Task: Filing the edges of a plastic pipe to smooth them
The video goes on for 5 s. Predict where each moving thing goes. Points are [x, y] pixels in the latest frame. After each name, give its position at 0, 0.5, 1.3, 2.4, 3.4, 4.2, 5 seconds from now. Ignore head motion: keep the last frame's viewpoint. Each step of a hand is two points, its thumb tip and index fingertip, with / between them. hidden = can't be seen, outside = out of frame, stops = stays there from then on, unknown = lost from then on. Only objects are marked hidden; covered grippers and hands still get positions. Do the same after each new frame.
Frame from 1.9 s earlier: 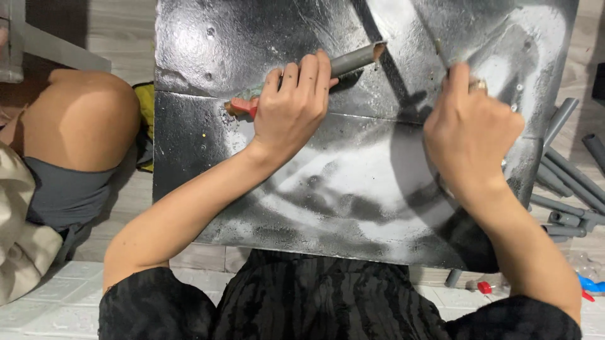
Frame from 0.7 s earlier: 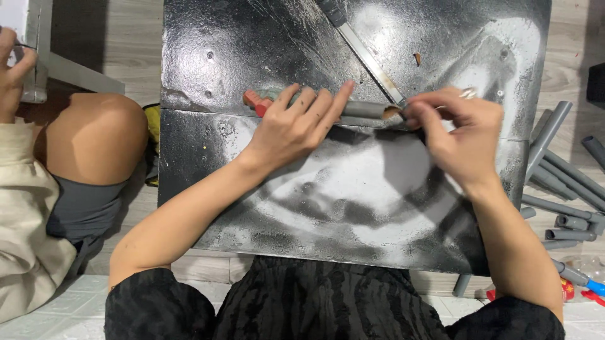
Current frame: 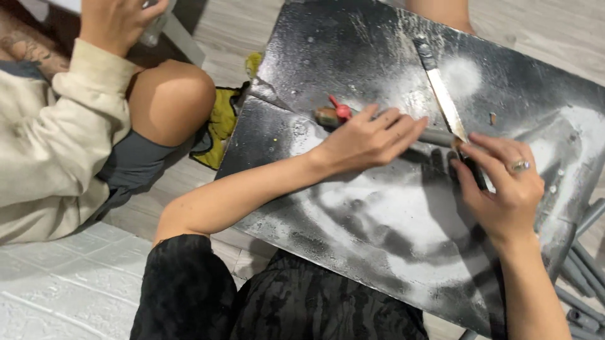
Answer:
grey plastic pipe with red valve: [392, 129] [393, 143] [388, 117] [394, 112] [405, 144] [384, 115] [384, 115]
flat dark file: hidden hidden hidden hidden hidden [209, 1] [339, 36]
left hand: [405, 129]/[426, 118] [411, 140]/[435, 137] [400, 109]/[425, 96] [387, 98]/[439, 99] [413, 134]/[457, 141] [402, 69]/[418, 64] [300, 57]/[287, 54]
right hand: [459, 154]/[463, 145] [453, 173]/[460, 168] [508, 137]/[506, 143] [495, 145]/[499, 143] [461, 177]/[466, 175] [523, 142]/[516, 147] [526, 142]/[522, 157]

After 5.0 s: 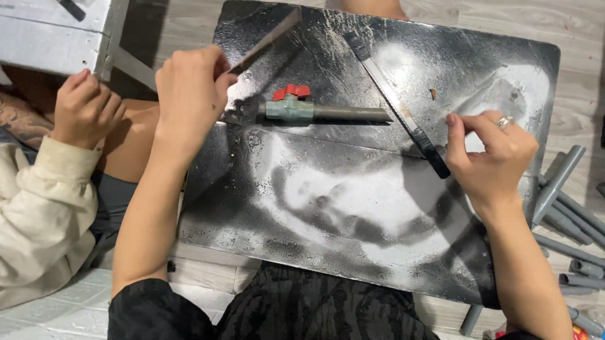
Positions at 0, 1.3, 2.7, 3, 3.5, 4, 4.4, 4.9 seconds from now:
flat dark file: [257, 51] [414, 99] [396, 125] [399, 123] [389, 131] [383, 125] [389, 119] [381, 123]
left hand: [233, 76]/[219, 76] [345, 118]/[337, 100] [346, 120]/[340, 100] [347, 118]/[345, 98] stops
right hand: [456, 113]/[456, 128] [433, 124]/[424, 102] [402, 142]/[391, 102] [407, 139]/[394, 102] [398, 153]/[387, 114] [389, 147]/[382, 106] [397, 138]/[392, 96] [388, 143]/[380, 107]

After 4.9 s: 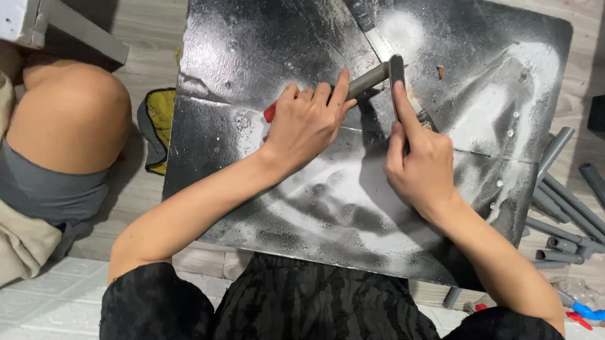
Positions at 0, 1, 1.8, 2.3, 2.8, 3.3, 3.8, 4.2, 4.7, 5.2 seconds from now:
grey plastic pipe with red valve: [333, 95] [343, 98] [345, 101] [349, 100] [368, 113] [351, 109] [338, 111] [323, 102] [329, 109] [327, 116]
flat dark file: [400, 108] [433, 94] [446, 84] [459, 89] [440, 115] [426, 86] [409, 106] [573, 151] [560, 165] [467, 149]
left hand: [353, 100]/[346, 71] [354, 104]/[351, 73] [357, 107]/[351, 82] [353, 110]/[353, 86] [370, 115]/[378, 96] [365, 113]/[354, 90] [353, 113]/[341, 91] [339, 103]/[326, 83] [331, 116]/[332, 104] [335, 114]/[344, 109]
right hand: [395, 127]/[390, 86] [412, 125]/[407, 86] [443, 117]/[452, 70] [451, 132]/[465, 82] [430, 135]/[436, 119] [405, 113]/[429, 82] [399, 118]/[412, 85] [555, 171]/[572, 120] outside/[570, 156] [448, 147]/[434, 134]

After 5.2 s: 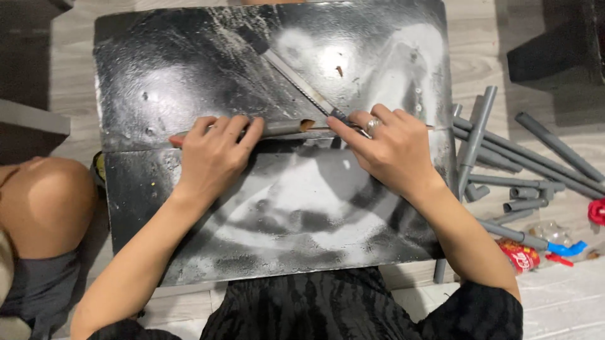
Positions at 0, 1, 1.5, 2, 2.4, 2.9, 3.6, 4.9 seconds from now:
flat dark file: [364, 128] [339, 138] [335, 135] [343, 130] [336, 141] [329, 150] [324, 152] [334, 132]
left hand: [250, 129]/[258, 123] [259, 132]/[263, 113] [265, 139]/[266, 117] [262, 138]/[261, 116] [254, 134]/[254, 118] [257, 133]/[253, 125] [252, 129]/[253, 134] [240, 128]/[250, 133]
right hand: [349, 131]/[334, 123] [336, 137]/[314, 120] [327, 133]/[315, 103] [336, 124]/[324, 98] [328, 141]/[317, 114] [319, 149]/[304, 121] [319, 150]/[302, 125] [327, 128]/[312, 107]

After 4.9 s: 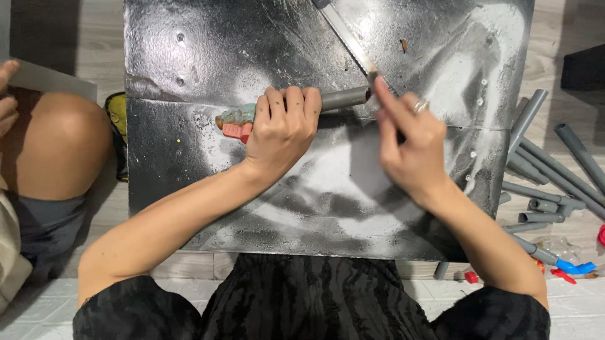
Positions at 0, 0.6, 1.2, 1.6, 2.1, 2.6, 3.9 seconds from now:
flat dark file: [391, 117] [380, 139] [399, 120] [399, 118] [407, 107] [395, 112] [437, 99]
left hand: [286, 94]/[296, 102] [284, 94]/[296, 104] [301, 88]/[294, 92] [312, 93]/[296, 94] [305, 91]/[296, 92] [304, 88]/[296, 90] [310, 88]/[294, 94]
right hand: [382, 110]/[374, 84] [369, 129]/[360, 103] [387, 115]/[389, 85] [390, 114]/[385, 87] [397, 102]/[391, 73] [385, 106]/[380, 80] [399, 121]/[443, 54]

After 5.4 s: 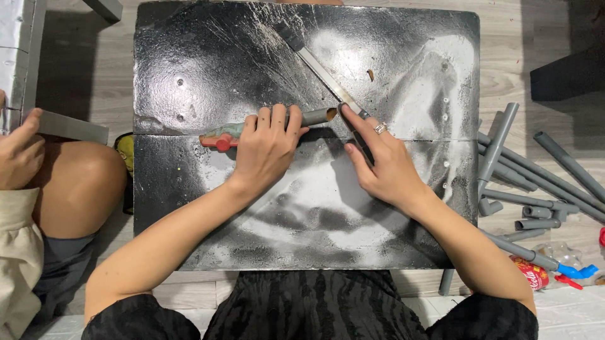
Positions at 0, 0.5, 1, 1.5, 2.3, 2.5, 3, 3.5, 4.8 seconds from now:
right hand: [348, 146]/[340, 107] [352, 140]/[340, 110] [355, 138]/[343, 109] [351, 146]/[337, 117] [351, 149]/[344, 113] [347, 149]/[339, 118] [346, 149]/[338, 118] [346, 150]/[337, 122] [354, 142]/[344, 119]

